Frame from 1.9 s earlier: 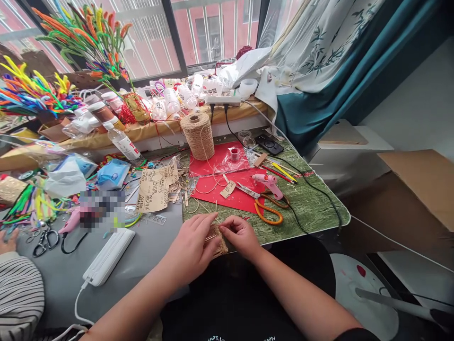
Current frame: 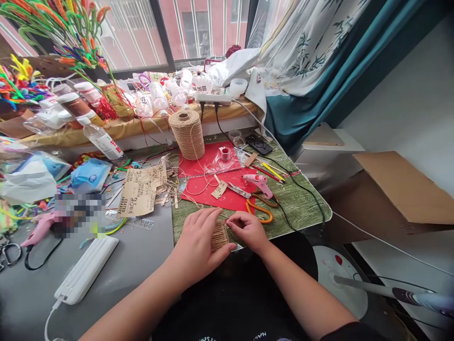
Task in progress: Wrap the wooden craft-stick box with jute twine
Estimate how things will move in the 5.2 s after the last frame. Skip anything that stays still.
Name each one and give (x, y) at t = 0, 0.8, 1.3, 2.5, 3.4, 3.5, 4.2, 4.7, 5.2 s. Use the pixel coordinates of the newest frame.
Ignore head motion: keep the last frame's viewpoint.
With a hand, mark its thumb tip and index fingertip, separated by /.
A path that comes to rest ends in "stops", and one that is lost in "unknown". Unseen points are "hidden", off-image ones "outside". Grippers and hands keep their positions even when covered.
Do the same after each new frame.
twine-wrapped craft-stick box: (215, 237) (222, 243) stops
jute twine strand: (215, 210) (239, 217) (238, 219) (235, 219) (235, 220) (235, 220) (237, 219) stops
left hand: (230, 246)/(224, 215) (231, 251)/(232, 219) stops
right hand: (227, 223)/(227, 224) (252, 215)/(248, 214) (248, 218)/(246, 224) (253, 212)/(246, 217) (250, 216)/(243, 218) (249, 217)/(243, 218) (246, 220)/(244, 218) (247, 218)/(244, 214) (252, 213)/(249, 212)

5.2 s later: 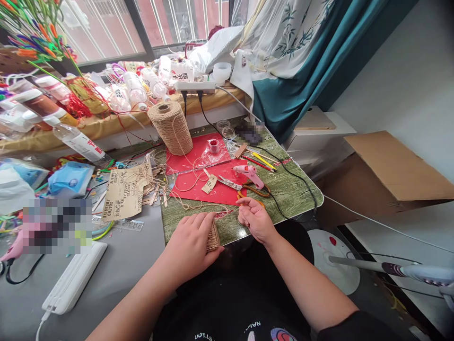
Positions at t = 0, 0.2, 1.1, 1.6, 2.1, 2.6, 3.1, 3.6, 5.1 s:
twine-wrapped craft-stick box: (211, 238) (212, 238) (212, 237) (212, 237) (212, 238) (211, 239) (211, 238) (208, 236) (198, 234)
jute twine strand: (226, 211) (225, 212) (225, 212) (225, 212) (224, 212) (221, 213) (216, 216) (209, 216) (195, 212)
left hand: (221, 245)/(218, 216) (221, 245)/(218, 217) (220, 245)/(217, 217) (220, 246)/(218, 217) (220, 245)/(217, 217) (220, 245)/(217, 217) (220, 247)/(216, 208) (214, 246)/(204, 210) (197, 235)/(192, 218)
right hand: (240, 206)/(238, 205) (241, 207)/(240, 204) (243, 206)/(244, 219) (235, 219)/(232, 216) (231, 214)/(233, 217) (260, 234)/(271, 238) (221, 222)/(214, 211) (217, 220)/(213, 220) (205, 217)/(199, 216)

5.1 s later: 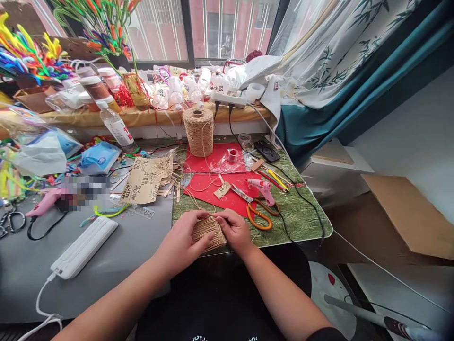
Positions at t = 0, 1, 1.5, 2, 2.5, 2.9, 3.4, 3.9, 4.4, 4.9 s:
left hand: (209, 234)/(207, 217) (222, 246)/(215, 212) (220, 248)/(214, 219) (224, 248)/(218, 216) (213, 246)/(203, 217) (203, 255)/(192, 222) (203, 248)/(193, 217) (220, 246)/(218, 218) (211, 246)/(203, 217) (196, 253)/(190, 224)
right hand: (218, 219)/(212, 217) (219, 219)/(213, 216) (219, 220)/(218, 218) (219, 221)/(216, 216) (224, 220)/(222, 221) (220, 221)/(219, 222) (219, 220)/(215, 216) (219, 222)/(217, 219) (225, 222)/(223, 221) (221, 225)/(217, 224)

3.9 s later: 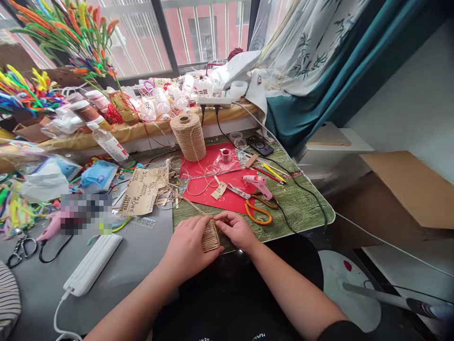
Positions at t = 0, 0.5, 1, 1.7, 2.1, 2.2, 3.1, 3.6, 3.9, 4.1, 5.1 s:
twine-wrapped craft-stick box: (209, 236) (207, 236) (200, 240) (202, 241) stops
jute twine strand: (206, 214) (212, 210) (209, 212) (203, 216) (213, 219) (214, 219) (219, 233) (258, 212) (257, 207) (264, 203) (266, 227)
left hand: (219, 247)/(214, 219) (209, 248)/(198, 220) (196, 257)/(187, 229) (212, 252)/(207, 217) (210, 245)/(207, 216) stops
right hand: (216, 224)/(214, 220) (221, 222)/(219, 222) (217, 226)/(214, 226) (209, 226)/(205, 223) (224, 220)/(219, 218) (225, 220)/(221, 220) (229, 244)/(232, 246) (269, 208)/(272, 214) (275, 201)/(274, 204) (279, 194)/(279, 191) (258, 214)/(265, 208)

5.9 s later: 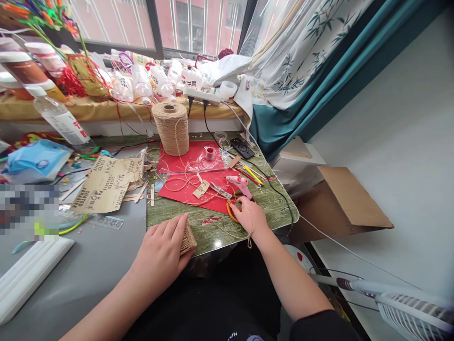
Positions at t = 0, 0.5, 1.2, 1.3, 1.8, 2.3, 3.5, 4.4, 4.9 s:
jute twine strand: (243, 226) (240, 220) (190, 170) (192, 184) (204, 206) (199, 205) (207, 205) (202, 210) (198, 216)
left hand: (191, 244)/(189, 217) (191, 244)/(190, 217) (189, 245)/(190, 216) (189, 245)/(190, 217) (195, 249)/(189, 213) (183, 229)/(187, 219) (193, 261)/(176, 230) (195, 237)/(196, 224) (192, 220)/(192, 224)
right hand: (232, 205)/(238, 204) (236, 204)/(236, 208) (203, 167)/(193, 149) (203, 188)/(192, 178) (197, 223)/(196, 228) (193, 222)/(193, 232) (205, 223)/(203, 222) (198, 224)/(193, 222) (198, 224)/(195, 222)

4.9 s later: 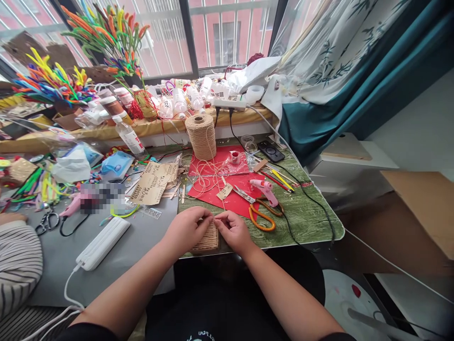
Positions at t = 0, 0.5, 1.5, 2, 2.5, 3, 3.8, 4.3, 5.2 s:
twine-wrapped craft-stick box: (206, 237) (208, 236) (207, 234) (205, 234) (206, 234) (207, 233) (206, 227) (206, 227) (207, 234)
jute twine strand: (216, 214) (217, 215) (226, 205) (222, 204) (221, 204) (222, 205) (226, 201) (223, 203) (216, 209)
left hand: (210, 217)/(210, 220) (209, 226)/(215, 224) (207, 249)/(195, 220) (193, 235)/(195, 223) (192, 225)/(194, 225) (210, 236)/(208, 215) (212, 243)/(203, 211) (204, 243)/(194, 216) (213, 215)/(214, 214)
right hand: (216, 221)/(215, 220) (216, 221)/(216, 221) (222, 220)/(222, 222) (218, 218)/(213, 214) (216, 218)/(213, 216) (216, 219)/(214, 217) (222, 217)/(221, 219) (222, 214)/(222, 216) (217, 215)/(218, 217)

